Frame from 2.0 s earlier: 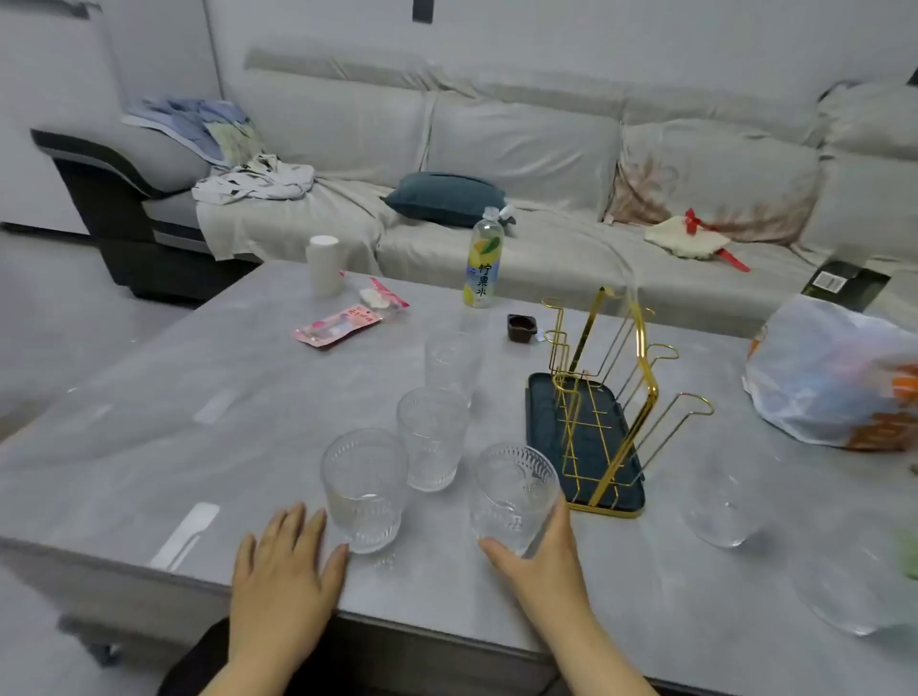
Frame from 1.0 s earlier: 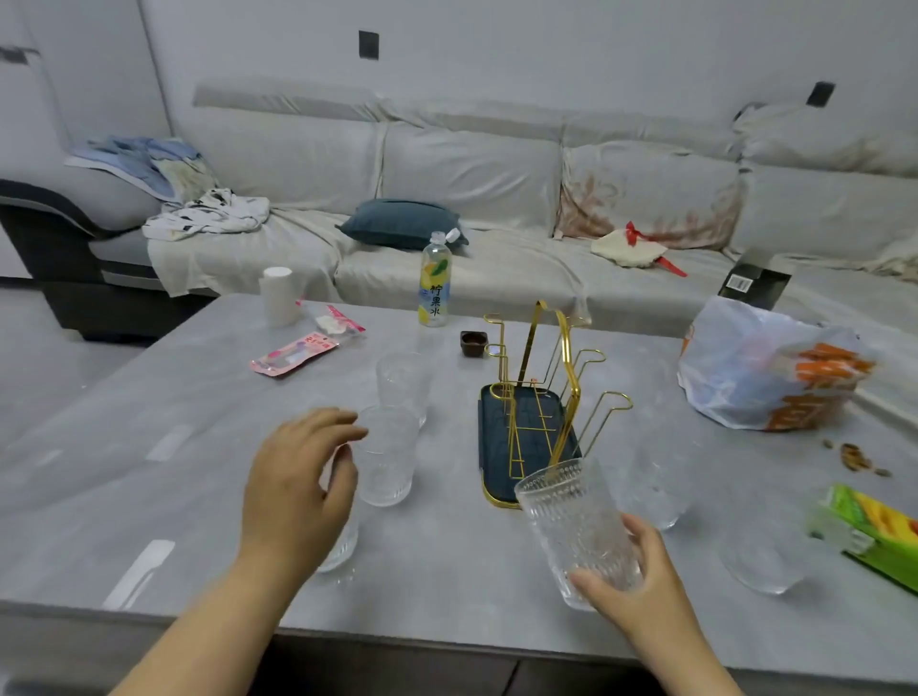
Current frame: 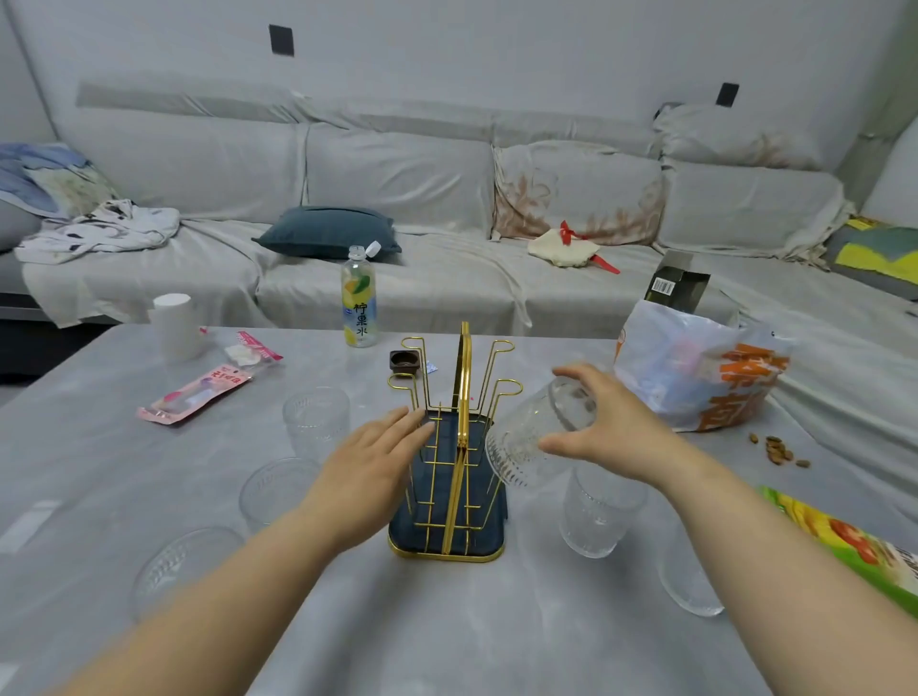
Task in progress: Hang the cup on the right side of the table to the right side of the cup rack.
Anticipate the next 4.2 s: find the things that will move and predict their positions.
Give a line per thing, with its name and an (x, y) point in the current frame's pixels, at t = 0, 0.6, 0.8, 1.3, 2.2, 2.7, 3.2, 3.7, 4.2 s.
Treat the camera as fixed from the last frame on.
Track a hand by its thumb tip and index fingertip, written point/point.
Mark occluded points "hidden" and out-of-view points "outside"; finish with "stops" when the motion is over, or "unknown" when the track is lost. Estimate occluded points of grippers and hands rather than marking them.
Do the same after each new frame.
clear ribbed glass cup: (539, 431) (513, 476) (514, 475) stops
clear ribbed glass cup: (601, 508) (601, 508) (601, 508) (601, 508) (600, 497) (635, 388) (521, 368) (505, 396) (501, 414)
left hand: (405, 457)/(432, 405) (417, 449)/(432, 402) (421, 452)/(433, 403) (425, 599)/(440, 536) (443, 635)/(445, 578) (481, 508)/(494, 492) (491, 389)/(483, 343) (490, 394)/(475, 343) (487, 395)/(477, 348)
right hand: (530, 439)/(542, 364) (502, 476)/(500, 399) (499, 474)/(505, 391) (619, 555)/(624, 516) (562, 528)/(620, 506) (618, 412)/(667, 382) (509, 372)/(530, 317) (475, 403)/(488, 362) (624, 464)/(626, 430)

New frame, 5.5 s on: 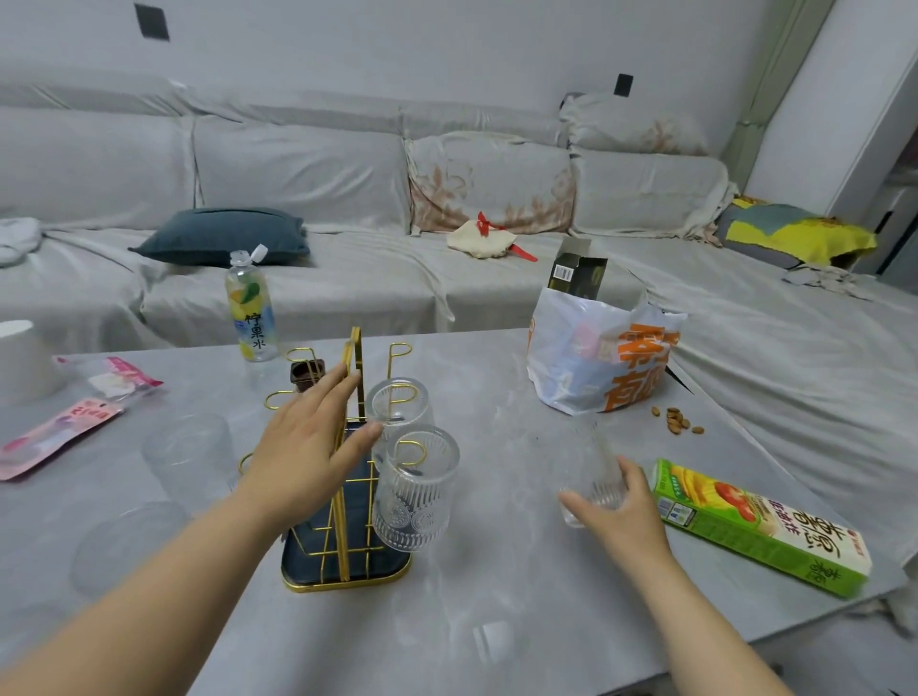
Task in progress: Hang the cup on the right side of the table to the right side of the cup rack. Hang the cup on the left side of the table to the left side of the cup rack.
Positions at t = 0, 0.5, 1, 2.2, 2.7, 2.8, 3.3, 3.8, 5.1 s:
clear ribbed glass cup: (588, 471) (445, 322) (387, 355) (380, 364) stops
clear ribbed glass cup: (29, 639) (29, 639) (29, 639) (29, 639) (29, 639) (29, 639) (42, 682) (25, 618) (295, 519)
left hand: (375, 416)/(358, 362) (328, 415)/(322, 384) (321, 416)/(322, 382) (250, 476)/(262, 440) outside outside outside outside (304, 531)/(308, 433)
right hand: (556, 495)/(596, 454) (437, 330)/(474, 278) (370, 367)/(390, 319) (312, 374)/(338, 333) (345, 457)/(322, 374) (352, 456)/(326, 376) (350, 432)/(345, 360) (340, 434)/(343, 365) (315, 429)/(343, 364)

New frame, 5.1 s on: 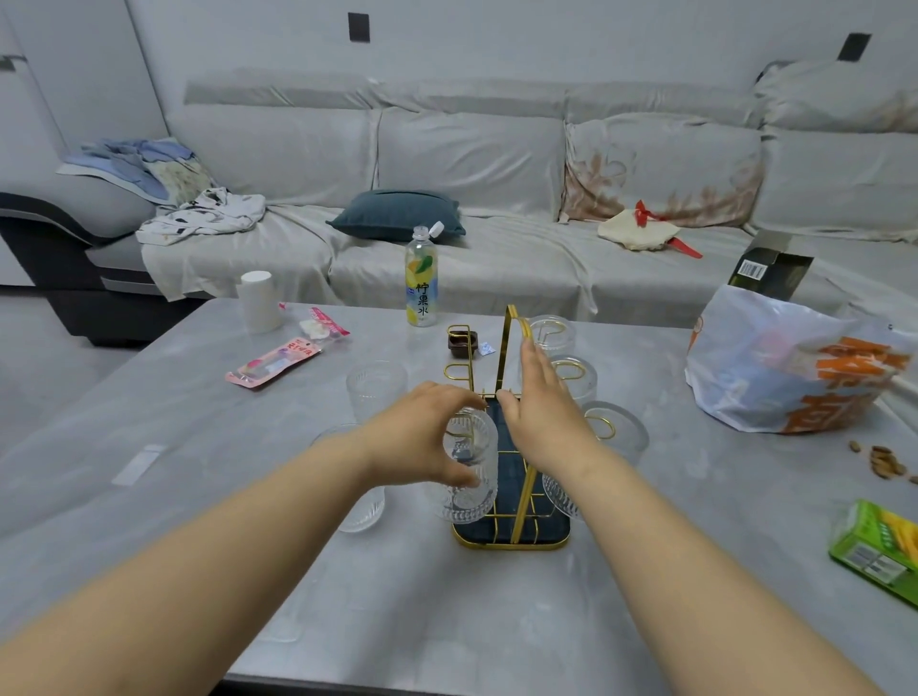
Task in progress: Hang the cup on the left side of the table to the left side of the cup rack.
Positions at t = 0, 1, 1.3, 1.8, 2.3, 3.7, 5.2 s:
clear ribbed glass cup: (356, 495) (346, 475) (348, 472) (342, 365) (415, 362) (446, 389) (446, 389)
clear ribbed glass cup: (377, 392) (377, 392) (377, 392) (377, 392) (377, 392) (377, 392) (364, 331)
left hand: (482, 473)/(489, 390) (367, 503)/(305, 434) (378, 505)/(326, 452) (353, 412)/(312, 330) (380, 371)/(438, 316) (376, 378)/(371, 347) (370, 369)/(341, 317)
right hand: (496, 388)/(523, 334) (523, 365)/(516, 309) (519, 363)/(514, 309) (521, 364)/(515, 308) (522, 366)/(515, 309) (520, 360)/(513, 309) (517, 355)/(512, 311)

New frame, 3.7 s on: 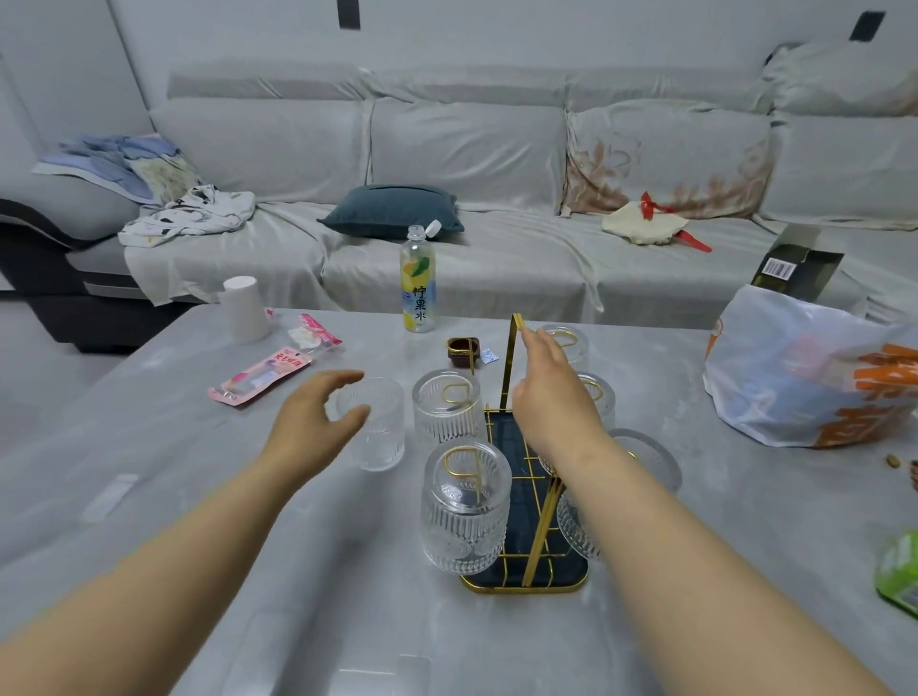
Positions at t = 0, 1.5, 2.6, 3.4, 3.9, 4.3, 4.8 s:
clear ribbed glass cup: (373, 423) (354, 345) (464, 361) (460, 354) stops
left hand: (368, 403)/(361, 366) (362, 389)/(329, 331) (470, 374)/(479, 326) (425, 344)/(431, 329) (455, 436)/(433, 377) (468, 437)/(449, 376) (456, 434)/(443, 376)
right hand: (530, 381)/(521, 321) (527, 376)/(520, 324) (525, 375)/(517, 321) (524, 374)/(513, 326) (525, 379)/(511, 332) stops

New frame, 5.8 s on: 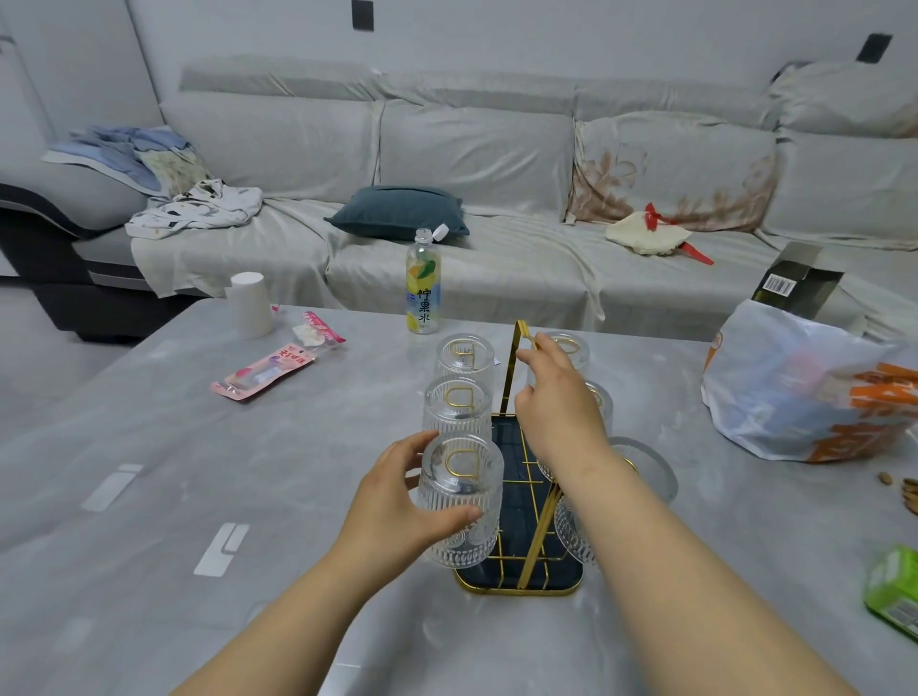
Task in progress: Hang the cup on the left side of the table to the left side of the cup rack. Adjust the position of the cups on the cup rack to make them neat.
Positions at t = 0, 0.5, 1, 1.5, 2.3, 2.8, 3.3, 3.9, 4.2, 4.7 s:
left hand: (481, 510)/(447, 424) (480, 517)/(446, 433) (443, 417)/(431, 369) (449, 410)/(437, 360) (456, 343)/(440, 316) (480, 367)/(469, 318) (474, 366)/(469, 318) (494, 313)/(505, 301) (563, 352)/(535, 311) (554, 348)/(548, 314)
right hand: (528, 385)/(515, 346) (527, 384)/(514, 346) (525, 383)/(512, 346) (523, 382)/(510, 343) (523, 381)/(511, 340) (520, 379)/(507, 342) (520, 378)/(508, 341) (514, 366)/(520, 317) (601, 351)/(613, 316) (545, 374)/(545, 317)

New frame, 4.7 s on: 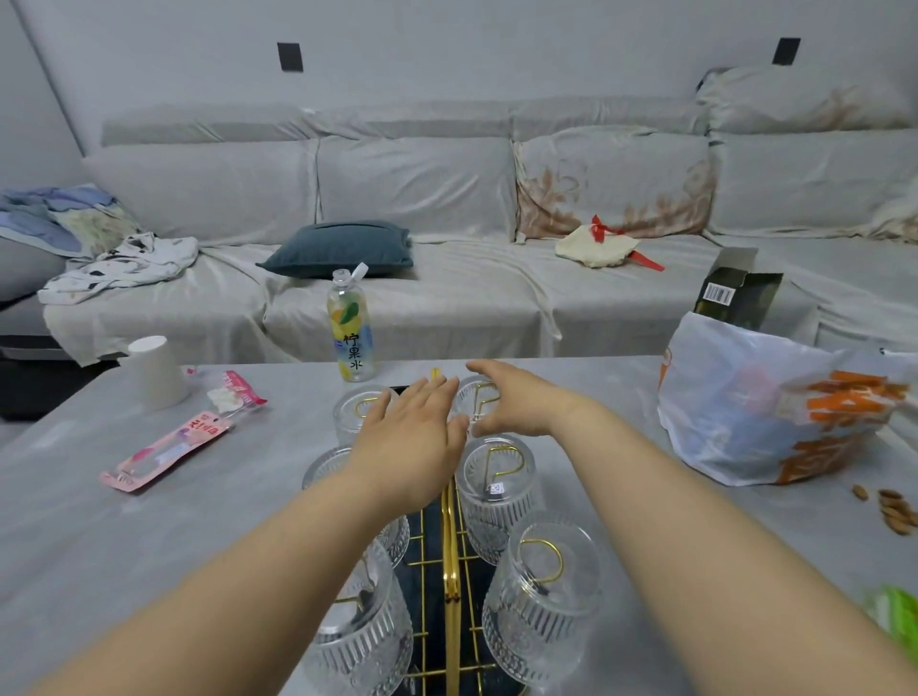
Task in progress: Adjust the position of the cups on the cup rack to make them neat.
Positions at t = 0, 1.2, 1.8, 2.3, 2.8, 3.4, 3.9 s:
clear ribbed glass cup: (542, 596) (542, 596) (542, 596) (542, 596) (541, 610) (531, 608) (529, 609)
left hand: (461, 403)/(456, 361) (470, 424)/(450, 373) (463, 425)/(449, 374) (463, 425)/(449, 374) (463, 426)/(449, 379) (463, 425)/(447, 378) (457, 421)/(433, 370)
right hand: (466, 428)/(464, 359) (486, 495)/(474, 422) (489, 482)/(485, 405) (484, 491)/(485, 410) (521, 620)/(542, 485) (502, 618)/(533, 482) (505, 623)/(537, 483)

